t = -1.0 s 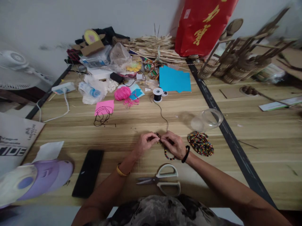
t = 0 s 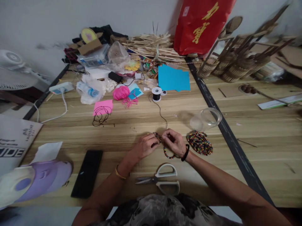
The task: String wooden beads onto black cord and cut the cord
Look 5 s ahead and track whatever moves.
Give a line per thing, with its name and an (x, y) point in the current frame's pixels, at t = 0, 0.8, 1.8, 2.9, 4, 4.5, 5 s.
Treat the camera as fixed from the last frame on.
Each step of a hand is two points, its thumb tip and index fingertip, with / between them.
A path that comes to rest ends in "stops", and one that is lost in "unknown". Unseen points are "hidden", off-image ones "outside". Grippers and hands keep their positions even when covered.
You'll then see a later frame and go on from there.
left hand: (159, 144)/(159, 145) (157, 142)/(159, 143) (161, 144)/(162, 144) (158, 139)/(159, 139) stops

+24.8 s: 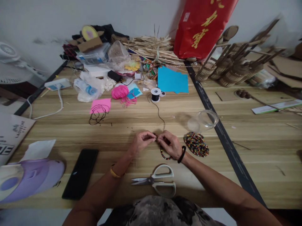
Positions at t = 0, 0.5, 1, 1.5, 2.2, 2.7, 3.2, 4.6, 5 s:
left hand: (156, 140)/(155, 139) (156, 140)/(156, 139) (157, 141)/(156, 139) (156, 141)/(156, 139) (156, 141)/(156, 139) (157, 142)/(155, 139) (156, 140)/(155, 140) (156, 140)/(157, 140) (159, 143)/(162, 144)

